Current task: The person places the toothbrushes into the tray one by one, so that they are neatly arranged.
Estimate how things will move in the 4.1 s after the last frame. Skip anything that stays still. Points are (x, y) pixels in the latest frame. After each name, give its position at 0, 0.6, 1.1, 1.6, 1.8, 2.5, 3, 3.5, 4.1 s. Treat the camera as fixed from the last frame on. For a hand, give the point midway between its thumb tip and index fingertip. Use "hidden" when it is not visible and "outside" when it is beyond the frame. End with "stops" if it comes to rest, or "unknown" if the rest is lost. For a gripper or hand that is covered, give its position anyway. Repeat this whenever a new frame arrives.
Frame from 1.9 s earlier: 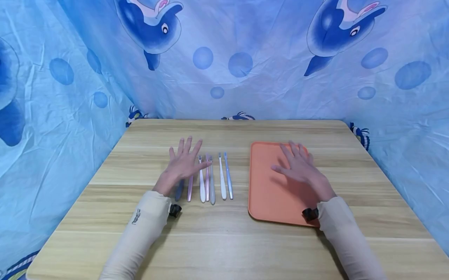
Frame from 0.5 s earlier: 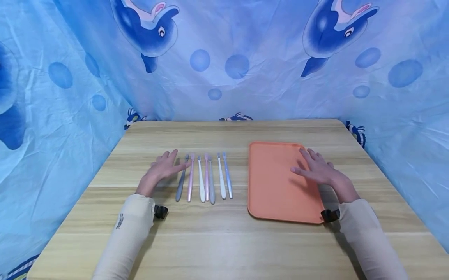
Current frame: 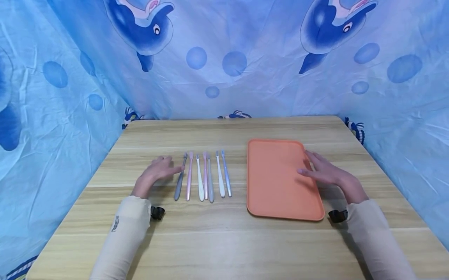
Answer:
left hand: (172, 165) (171, 177) (172, 180) (173, 179) (174, 177) stops
right hand: (299, 161) (307, 173) (310, 180) stops

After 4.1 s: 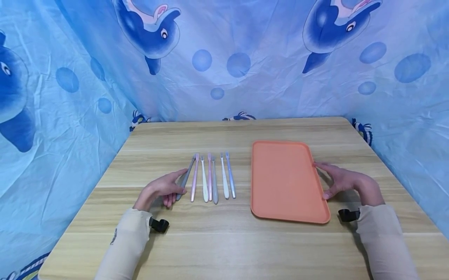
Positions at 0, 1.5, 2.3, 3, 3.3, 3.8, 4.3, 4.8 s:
dark gray toothbrush: (187, 177) (202, 163) (224, 159) (253, 161) (262, 161) (278, 160) (291, 163) (301, 167)
left hand: (181, 181) (198, 167) (222, 164) (252, 164) (263, 164) (280, 163) (294, 166) (304, 169)

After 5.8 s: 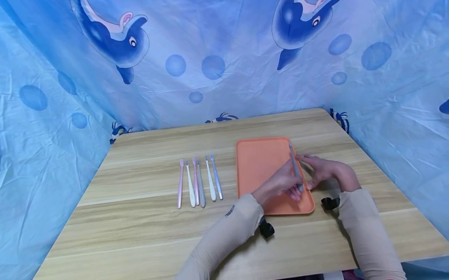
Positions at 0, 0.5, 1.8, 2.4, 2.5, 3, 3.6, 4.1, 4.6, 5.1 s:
left hand: (298, 172) (300, 175) (299, 169) (298, 163) (295, 163) (277, 158) (248, 152) (228, 149) (206, 149) (185, 153)

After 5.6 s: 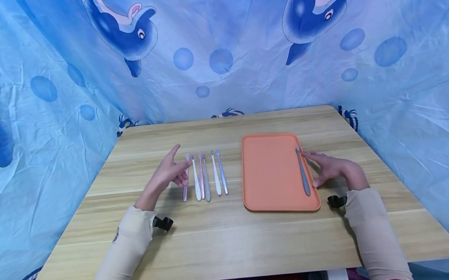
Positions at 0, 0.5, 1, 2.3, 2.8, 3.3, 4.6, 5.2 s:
pink toothbrush: (186, 177) (186, 177) (186, 177) (186, 178) (186, 178) (185, 176) (189, 156) (200, 150)
left hand: (179, 153) (175, 164) (177, 172) (182, 181) (182, 181) (181, 179) (187, 158) (198, 152)

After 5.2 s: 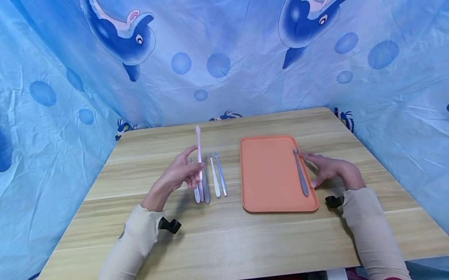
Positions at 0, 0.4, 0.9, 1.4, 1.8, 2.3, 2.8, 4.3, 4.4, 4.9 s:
pink toothbrush: (199, 153) (208, 150) (220, 149) (232, 149) (243, 148) (259, 148) (273, 150) (295, 161) (295, 162) (295, 168)
left hand: (197, 155) (206, 152) (218, 152) (232, 151) (243, 151) (260, 151) (274, 151) (296, 163) (296, 165) (296, 170)

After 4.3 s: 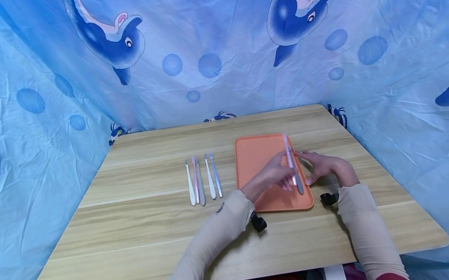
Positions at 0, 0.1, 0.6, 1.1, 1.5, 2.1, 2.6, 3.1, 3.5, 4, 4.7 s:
pink toothbrush: (290, 159) (290, 160) (291, 166) (290, 169) stops
left hand: (291, 162) (292, 163) (292, 169) (294, 174) (293, 174) (292, 171) (290, 160) (282, 150) (272, 146) (253, 142) (218, 140)

